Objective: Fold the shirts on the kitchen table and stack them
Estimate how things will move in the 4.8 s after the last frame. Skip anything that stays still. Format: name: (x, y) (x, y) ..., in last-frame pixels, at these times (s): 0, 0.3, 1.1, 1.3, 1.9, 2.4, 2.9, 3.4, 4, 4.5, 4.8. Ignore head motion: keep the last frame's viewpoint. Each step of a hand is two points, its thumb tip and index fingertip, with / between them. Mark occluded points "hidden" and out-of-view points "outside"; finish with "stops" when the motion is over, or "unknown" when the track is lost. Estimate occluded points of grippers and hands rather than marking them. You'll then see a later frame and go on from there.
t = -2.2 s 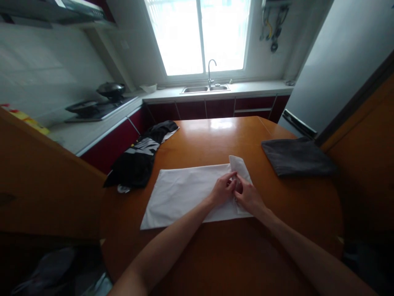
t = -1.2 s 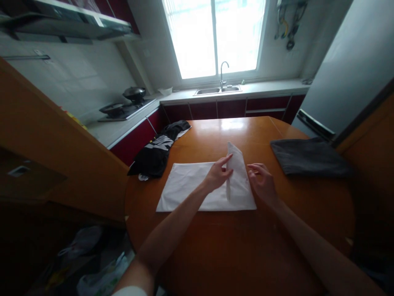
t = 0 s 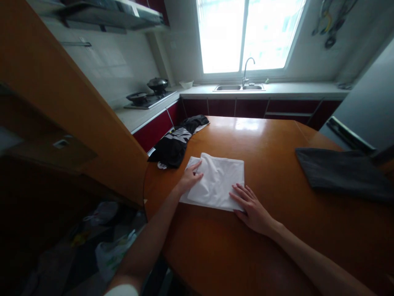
left hand: (203, 174)/(201, 161) (195, 170)/(191, 158) (191, 179)/(191, 167) (189, 176)/(191, 163) (206, 170)/(203, 161) (208, 166)/(206, 158) (205, 166)/(206, 159) (205, 166)/(206, 158) (205, 166)/(205, 158) (196, 162)/(192, 155) (194, 161)/(192, 154)
right hand: (238, 210)/(229, 195) (239, 210)/(228, 195) (238, 211)/(224, 199) (235, 215)/(221, 203) (231, 231)/(220, 206) (230, 227)/(220, 207) (210, 171)/(207, 160) (214, 168)/(221, 158) (214, 182)/(216, 167) (211, 194)/(213, 181) (210, 198)/(212, 183)

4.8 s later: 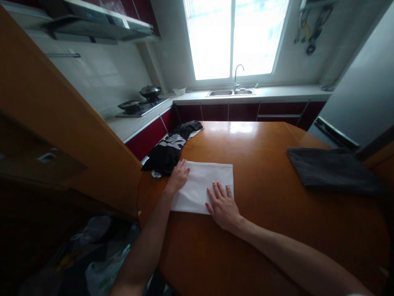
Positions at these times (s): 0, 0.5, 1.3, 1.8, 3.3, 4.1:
white shirt: (204, 186) (204, 186) (205, 185) (204, 185) (205, 182) (293, 184)
left hand: (189, 167)/(187, 160) (192, 169)/(192, 162) (188, 176)/(185, 170) (193, 169)/(188, 168) (189, 164)/(180, 153) (231, 157)/(228, 148)
right hand: (206, 204)/(208, 188) (207, 203)/(207, 189) (209, 203)/(209, 189) (207, 203)/(208, 189) (232, 165)/(232, 163) (324, 165)/(320, 163)

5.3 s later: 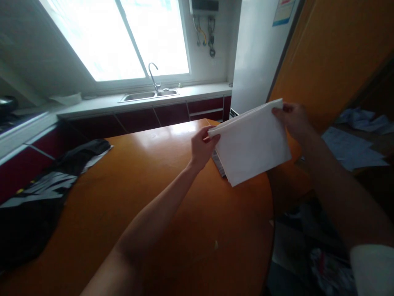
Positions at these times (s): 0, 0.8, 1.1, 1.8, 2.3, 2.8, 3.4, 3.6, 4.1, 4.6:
white shirt: (254, 144) (235, 152) stops
black Nike T-shirt: (40, 191) (40, 191) (40, 191) (40, 191) (40, 191) (40, 191) (40, 191) (40, 191) (60, 191) (96, 184)
left hand: (220, 136)/(216, 128) (217, 141)/(215, 132) (231, 149)/(227, 141) (220, 169)/(219, 159) (149, 205)/(149, 192) (139, 214)/(141, 203) (55, 225)/(53, 216) (42, 235)/(15, 233) (46, 222)/(50, 212) (128, 212)/(132, 206)
right hand: (272, 109)/(272, 108) (240, 132)/(242, 126) (236, 135)/(238, 133) (229, 150)/(229, 142) (167, 197)/(167, 186) (165, 205)/(167, 192) stops

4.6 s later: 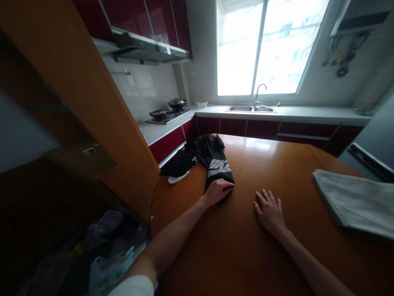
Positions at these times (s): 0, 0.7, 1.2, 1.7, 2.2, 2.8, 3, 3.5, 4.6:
black Nike T-shirt: (212, 158) (217, 164) (238, 184) (253, 205) (248, 200) (247, 206) (248, 208) (243, 206) (242, 219)
left hand: (232, 189)/(235, 186) (223, 183)/(223, 176) (242, 203)/(245, 201) (239, 194)/(245, 188) (233, 185)/(233, 189) (223, 183)/(228, 173) (223, 184)/(231, 175) (206, 174)/(204, 163) (216, 182)/(211, 170)
right hand: (256, 203)/(257, 193) (260, 197)/(260, 190) (280, 193)/(277, 188) (253, 205)/(248, 197) (274, 194)/(272, 197) (270, 195)/(276, 210) (272, 196)/(262, 198) (274, 191)/(272, 204) (277, 196)/(281, 183)

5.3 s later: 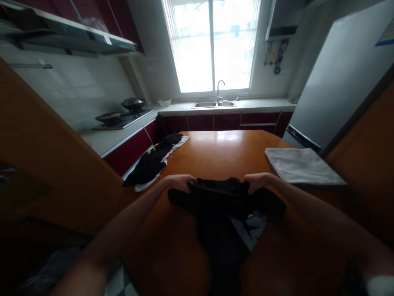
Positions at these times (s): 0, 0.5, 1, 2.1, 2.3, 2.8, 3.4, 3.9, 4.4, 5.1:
black Nike T-shirt: (223, 215) (223, 104) (223, 149) (222, 157) (221, 159) (214, 175) (216, 177) stops
left hand: (188, 191)/(195, 188) (198, 124)/(191, 103) (197, 169)/(199, 156) (204, 179)/(206, 171) (203, 184)/(206, 175) (214, 187)/(217, 182) (218, 190)/(221, 182) (180, 177)/(180, 172) (187, 181)/(186, 172) (213, 207)/(217, 193)
right hand: (251, 193)/(247, 190) (251, 114)/(254, 106) (248, 171)/(244, 168) (239, 179)/(235, 173) (237, 185)/(235, 175) (246, 186)/(241, 176) (249, 181)/(247, 172) (244, 184)/(250, 176) (244, 184)/(247, 175) (226, 205)/(224, 190)

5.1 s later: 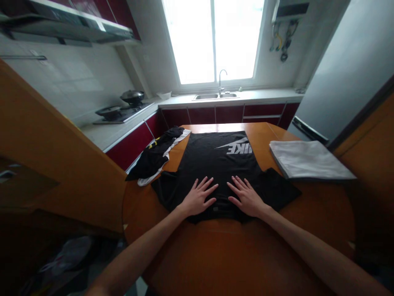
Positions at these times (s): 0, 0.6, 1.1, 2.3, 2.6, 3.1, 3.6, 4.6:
black Nike T-shirt: (220, 171) (219, 198) (218, 191) (218, 191) (218, 191) (218, 191) (218, 191) (219, 196)
left hand: (216, 201)/(220, 186) (219, 203)/(223, 189) (220, 198)/(222, 185) (221, 200)/(223, 185) (221, 200)/(223, 186) (222, 201)/(223, 186) (221, 199)/(223, 185) (193, 229)/(197, 209)
right hand: (229, 198)/(227, 183) (236, 200)/(229, 195) (248, 147)/(240, 153) (232, 134)/(227, 134) (197, 147)/(193, 155) (194, 136)/(191, 137) (217, 166)/(213, 165) (254, 227)/(253, 208)

